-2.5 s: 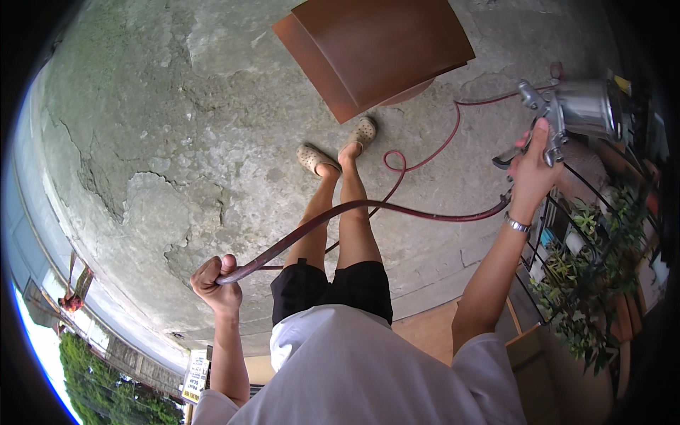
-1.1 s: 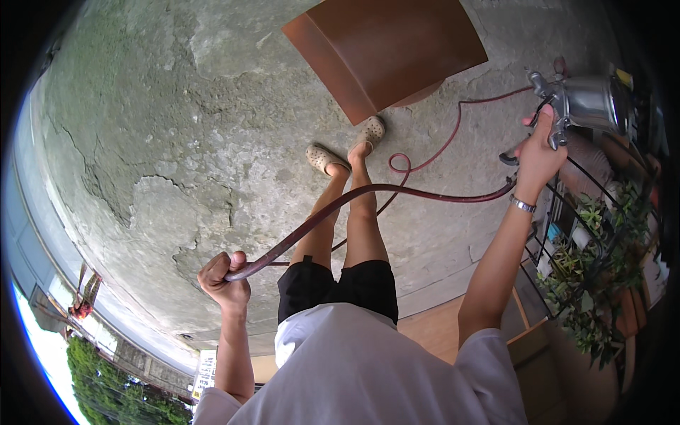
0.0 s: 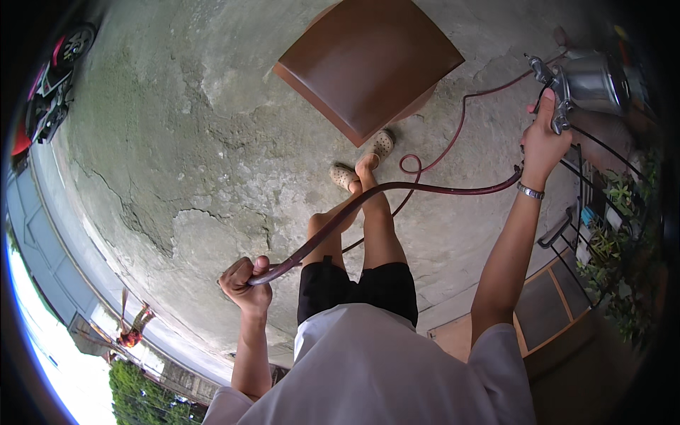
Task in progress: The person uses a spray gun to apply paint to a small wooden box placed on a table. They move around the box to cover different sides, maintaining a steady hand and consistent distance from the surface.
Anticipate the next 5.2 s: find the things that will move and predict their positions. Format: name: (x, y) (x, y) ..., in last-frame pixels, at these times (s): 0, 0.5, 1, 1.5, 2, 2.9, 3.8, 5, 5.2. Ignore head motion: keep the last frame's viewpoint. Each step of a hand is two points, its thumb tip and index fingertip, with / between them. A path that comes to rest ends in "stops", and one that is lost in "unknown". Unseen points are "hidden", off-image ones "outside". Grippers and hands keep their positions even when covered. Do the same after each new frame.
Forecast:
silver spray gun with paint cup: (569, 88) (431, 198) (400, 286) (391, 295) (280, 173) (369, 268) (311, 137) (310, 111) (377, 184)
red air hose: (389, 186) (291, 239) (240, 211) (225, 175) (181, 134) (210, 135) (185, 115) (189, 111) (213, 115)
left hand: (261, 251)/(246, 282) (201, 214)/(183, 238) (169, 210)/(159, 210) (135, 150)/(120, 156) (106, 92)/(96, 109) (115, 90)/(104, 98) (111, 73)/(100, 88) (109, 75)/(99, 91) (113, 82)/(103, 95)
right hand: (542, 89)/(529, 105) (394, 236)/(396, 243) (361, 279)/(355, 272) (365, 272)/(354, 265) (226, 163)/(227, 172) (344, 229)/(333, 226) (244, 129)/(242, 145) (240, 112)/(242, 127) (335, 157)/(328, 163)

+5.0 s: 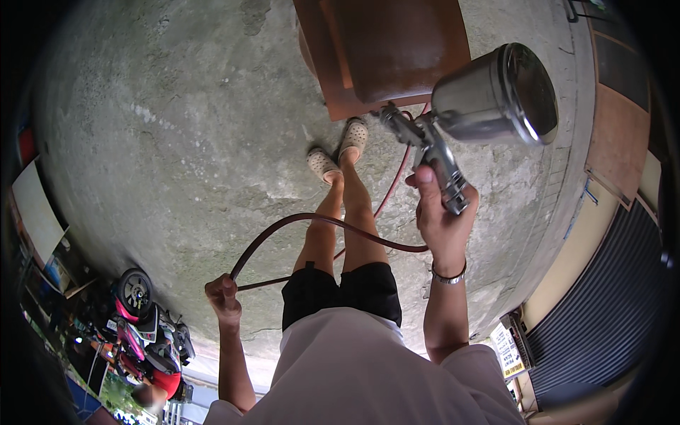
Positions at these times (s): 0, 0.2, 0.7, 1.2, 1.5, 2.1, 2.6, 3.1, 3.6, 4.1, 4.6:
silver spray gun with paint cup: (463, 112) (549, 115) hidden (550, 37) (542, 82) outside (542, 65) outside (520, 14) outside outside
red air hose: (324, 218) (352, 197) (462, 152) (469, 185) (472, 206) (466, 146) (473, 199) (460, 141) (460, 182) (453, 163) (450, 166)
left hand: (227, 279)/(229, 296) (241, 279)/(239, 294) (357, 275)/(336, 286) (392, 265)/(372, 283) (402, 272)/(382, 286) (405, 269)/(388, 285) (405, 268)/(385, 282) (404, 268)/(386, 284) (398, 269)/(382, 284) (398, 268)/(383, 281) (393, 270)/(380, 285)
right hand: (420, 167)/(422, 175) (515, 124)/(500, 132) (579, 5)/(567, 9) (547, 95)/(549, 101) (540, 146)/(545, 137) outside/(532, 3) (542, 127)/(548, 126) outside/(509, 1) (525, 74)/(531, 83) (504, 31)/(508, 39) (504, 27)/(508, 39)

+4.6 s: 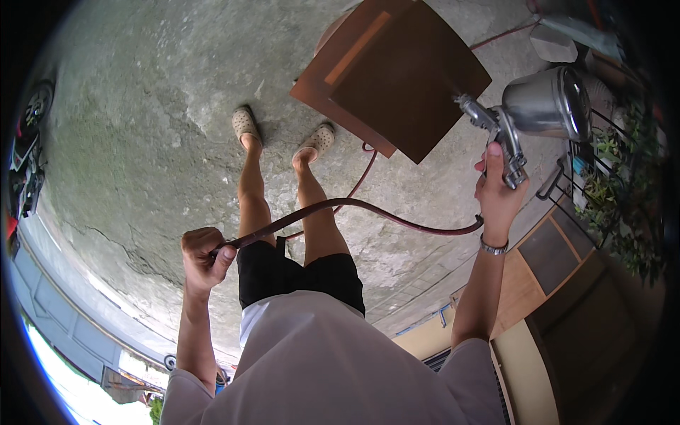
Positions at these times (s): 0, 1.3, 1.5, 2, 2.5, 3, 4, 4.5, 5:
silver spray gun with paint cup: (523, 113) (472, 145) (439, 160) (570, 60) (504, 260) (461, 280) (440, 327) (479, 351) (522, 356)
red air hose: (348, 201) (324, 223) (315, 225) (354, 154) (303, 236) (287, 226) (303, 218) (402, 245) (457, 257)
left hand: (237, 248)/(217, 255) (224, 243)/(207, 252) (222, 241)/(203, 250) (220, 243)/(205, 254) (219, 230)/(213, 237) (220, 208)/(214, 207) (250, 209)/(242, 206) (367, 224)/(356, 215) (450, 214)/(448, 206)
right hand: (489, 144)/(482, 154) (437, 197)/(440, 205) (405, 219)/(414, 210) (536, 61)/(520, 74) (480, 272)/(464, 249) (434, 287)/(425, 269) (414, 329)/(416, 322) (466, 346)/(466, 340) (516, 347)/(510, 341)

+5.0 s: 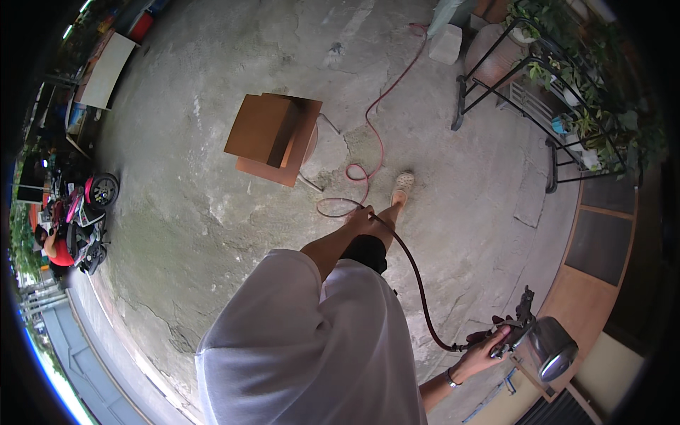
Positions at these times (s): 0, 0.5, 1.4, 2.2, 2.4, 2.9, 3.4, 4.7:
silver spray gun with paint cup: (535, 340) (613, 126) outside outside outside outside outside outside
red air hose: (414, 266) (470, 120) outside outside outside outside outside outside
left hand: (375, 220)/(372, 214) (425, 82)/(423, 78) outside outside outside outside outside outside
right hand: (509, 327)/(497, 324) (585, 124)/(580, 126) outside outside outside outside outside outside

